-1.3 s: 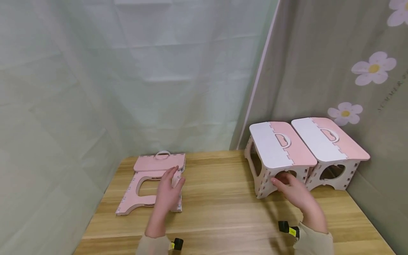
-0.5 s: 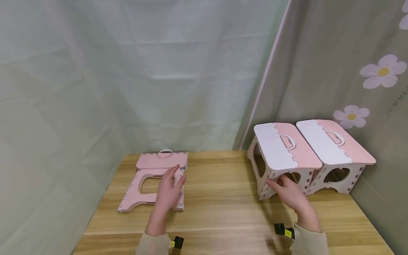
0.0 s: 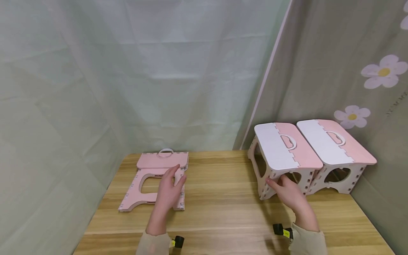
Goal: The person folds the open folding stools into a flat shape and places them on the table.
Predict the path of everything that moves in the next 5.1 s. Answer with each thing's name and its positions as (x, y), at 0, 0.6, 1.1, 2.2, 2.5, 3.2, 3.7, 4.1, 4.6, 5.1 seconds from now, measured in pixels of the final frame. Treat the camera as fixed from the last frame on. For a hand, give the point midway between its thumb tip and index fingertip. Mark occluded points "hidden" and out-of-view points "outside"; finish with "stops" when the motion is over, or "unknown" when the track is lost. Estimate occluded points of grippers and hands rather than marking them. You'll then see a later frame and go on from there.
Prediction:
pink and white folding stool: (284, 157) (282, 160) (277, 161) (258, 163) (255, 163) (248, 164) (242, 164) (236, 165) (229, 167) (227, 169)
right hand: (265, 177) (264, 180) (259, 183) (250, 187) (248, 186) (246, 187) (245, 183) stops

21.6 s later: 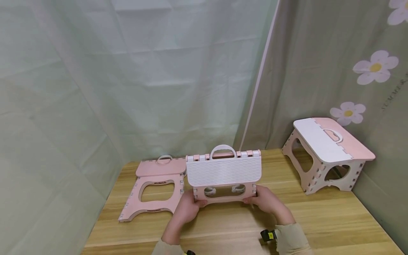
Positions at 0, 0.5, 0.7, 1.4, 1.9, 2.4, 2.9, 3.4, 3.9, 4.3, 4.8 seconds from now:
left hand: (199, 198) (198, 198) (199, 197) (199, 198) (192, 195) stops
right hand: (237, 198) (237, 198) (237, 198) (237, 199) (243, 193) (242, 191) (241, 194) stops

